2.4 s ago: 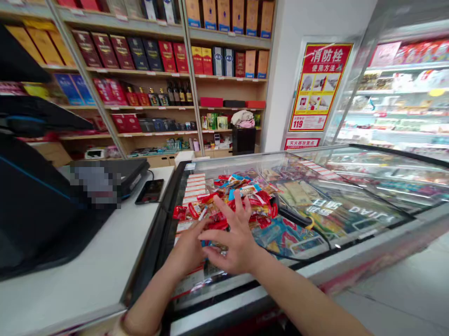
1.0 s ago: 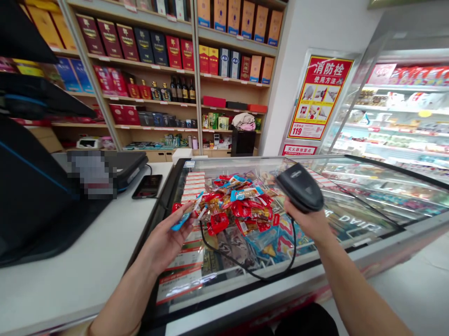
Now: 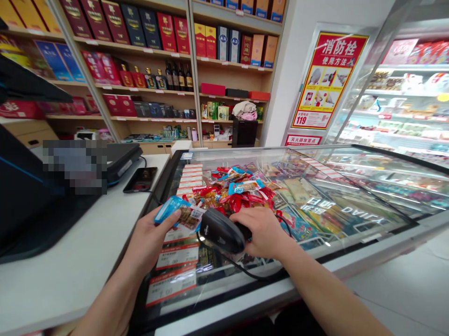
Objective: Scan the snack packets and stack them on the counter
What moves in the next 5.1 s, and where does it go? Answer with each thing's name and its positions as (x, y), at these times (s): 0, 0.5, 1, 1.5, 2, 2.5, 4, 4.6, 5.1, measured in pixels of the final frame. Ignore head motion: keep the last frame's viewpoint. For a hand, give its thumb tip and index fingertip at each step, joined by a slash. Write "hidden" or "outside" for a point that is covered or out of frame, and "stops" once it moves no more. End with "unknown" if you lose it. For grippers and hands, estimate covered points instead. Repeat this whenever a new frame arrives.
black barcode scanner: (224, 231) (220, 245) (219, 246) (223, 238) (223, 237) (222, 235) (231, 218) (227, 221) (227, 222)
blue snack packet: (180, 215) (176, 227) (174, 225) (158, 221) (90, 211) (69, 217) stops
red snack packet: hidden hidden hidden hidden (179, 207) (177, 205) (183, 182) (196, 209) (194, 210)
left hand: (182, 210)/(180, 207) (183, 211)/(179, 217) (181, 209)/(177, 215) (166, 208)/(163, 216) (95, 214)/(100, 211) (174, 202)/(164, 197) (186, 200)/(186, 189) (185, 212)/(186, 217) (182, 211)/(184, 216)
right hand: (241, 240)/(229, 225) (238, 250)/(225, 236) (236, 253)/(226, 239) (239, 245)/(228, 231) (237, 242)/(228, 229) (237, 240)/(227, 226) (235, 231)/(233, 216) (242, 232)/(234, 220) (241, 234)/(234, 222)

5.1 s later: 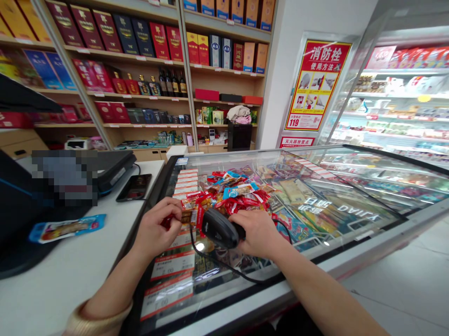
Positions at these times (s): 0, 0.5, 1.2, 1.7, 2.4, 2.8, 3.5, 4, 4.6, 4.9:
black barcode scanner: (222, 228) (226, 225) (225, 223) (224, 222) (221, 228) (219, 225) (226, 204) (232, 194) stops
red snack packet: (188, 217) (141, 199) (72, 227) stops
red snack packet: hidden hidden (189, 208) (185, 203) (183, 202) (185, 202) (174, 196) (83, 220) (89, 223) (92, 225)
left hand: (177, 218)/(179, 224) (139, 210)/(145, 205) (137, 208)/(134, 202) (180, 197)/(178, 205) (180, 191)/(179, 204) (181, 191)/(181, 201) (158, 186)/(161, 198) (62, 212)/(61, 222) (131, 201)/(131, 198) (205, 204)/(199, 212)
right hand: (237, 239)/(230, 227) (240, 235)/(231, 224) (236, 234)/(230, 222) (236, 234)/(229, 221) (232, 240)/(226, 225) (232, 236)/(226, 222) (237, 214)/(231, 202) (239, 201)/(234, 192) stops

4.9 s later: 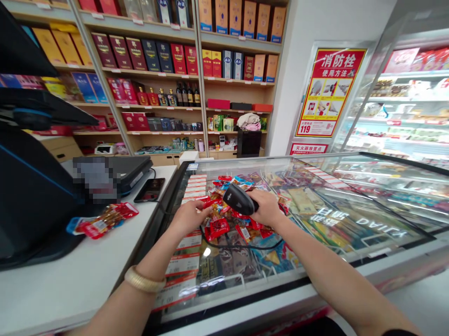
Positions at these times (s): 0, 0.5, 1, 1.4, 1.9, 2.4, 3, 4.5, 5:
black barcode scanner: (240, 200) (238, 207) (233, 217) (232, 217) (231, 216) (249, 190) (246, 192) (236, 214) (235, 215)
red snack packet: (206, 203) (182, 212) (190, 214) (191, 211) (191, 212) hidden hidden (120, 222) (120, 222)
blue snack packet: hidden hidden hidden hidden hidden (209, 212) (209, 212) (202, 200) (202, 199)
left hand: (212, 209)/(205, 216) (191, 199)/(193, 193) (201, 201)/(200, 202) (201, 199)/(198, 194) (202, 199)/(198, 195) unknown
right hand: (246, 207)/(242, 199) (245, 215)/(240, 208) (243, 224)/(235, 216) (240, 227)/(236, 222) (237, 227)/(237, 222) (255, 199)/(252, 190) (253, 200)/(249, 191) (247, 219)/(240, 211) (246, 221)/(240, 213)

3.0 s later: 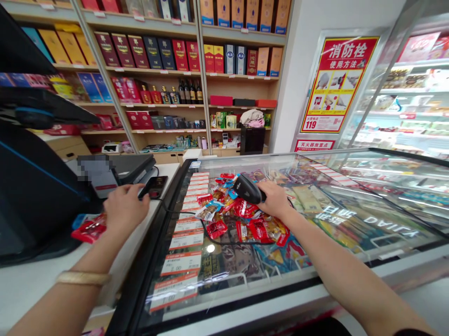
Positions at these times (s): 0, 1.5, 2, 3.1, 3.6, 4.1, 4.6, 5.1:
black barcode scanner: (248, 189) (238, 212) (237, 213) (244, 202) (244, 202) (243, 200) (241, 210) (235, 220)
blue snack packet: (210, 210) (204, 198) (204, 198) (84, 217) (87, 224) stops
red snack packet: hidden hidden hidden hidden (208, 202) (207, 201) (189, 213) (195, 221)
left hand: (152, 195)/(146, 193) (208, 198)/(206, 195) (207, 198)/(206, 194) (107, 197)/(106, 193) (154, 195)/(149, 191) (209, 206)/(207, 207) (199, 198)/(199, 194) (208, 212)/(209, 209)
right hand: (256, 198)/(251, 189) (249, 218)/(242, 210) (248, 219)/(243, 211) (252, 210)/(247, 202) (251, 209)/(246, 201) (251, 208)/(247, 200) (249, 216)/(242, 207) (247, 217)/(239, 211)

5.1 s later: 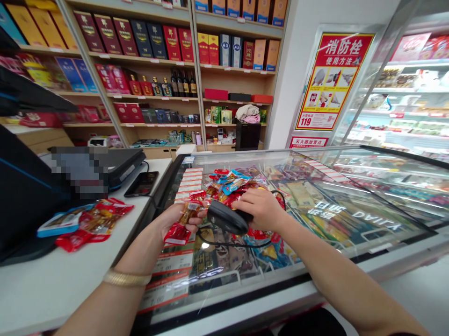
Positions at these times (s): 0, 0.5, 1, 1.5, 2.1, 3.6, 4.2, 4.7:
black barcode scanner: (229, 217) (228, 217) (238, 203) (242, 194) (240, 194) (234, 203) (234, 203) (238, 201)
red snack packet: (185, 219) (186, 219) (164, 207) (78, 198) (58, 219) stops
red snack packet: hidden hidden hidden hidden (201, 198) (188, 189) (188, 189) (112, 186)
left hand: (200, 210)/(201, 206) (202, 214)/(199, 210) (175, 185)/(176, 193) (93, 187)/(75, 190) (201, 204)/(191, 185) (193, 192)/(183, 188) (192, 192)/(184, 188) (118, 189)/(113, 181)
right hand: (241, 214)/(232, 208) (239, 213)/(233, 209) (246, 205)/(240, 199) (250, 198)/(244, 193) (249, 199)/(242, 192) (241, 213)/(236, 202) (243, 211)/(238, 202) (246, 207)/(240, 199)

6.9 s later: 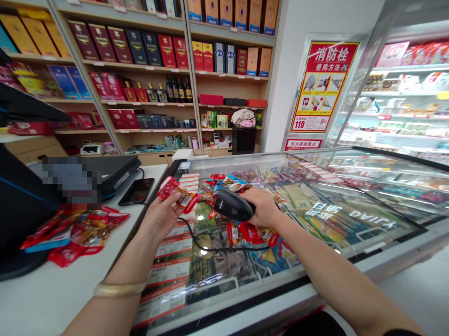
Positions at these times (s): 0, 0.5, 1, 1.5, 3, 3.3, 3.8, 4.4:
black barcode scanner: (234, 206) (231, 209) (231, 209) (234, 205) (236, 198) (235, 200) (232, 206) (233, 203)
red snack packet: (178, 194) (185, 196) (185, 196) (130, 186) (22, 236) stops
clear orange snack packet: hidden hidden hidden hidden (205, 192) (184, 192) (183, 190) (197, 193)
left hand: (182, 195)/(179, 189) (189, 196)/(186, 191) (189, 196)/(186, 191) (136, 190)/(133, 185) (199, 199)/(203, 195) (184, 196)/(182, 195) (186, 200)/(180, 189) (201, 203)/(195, 190)

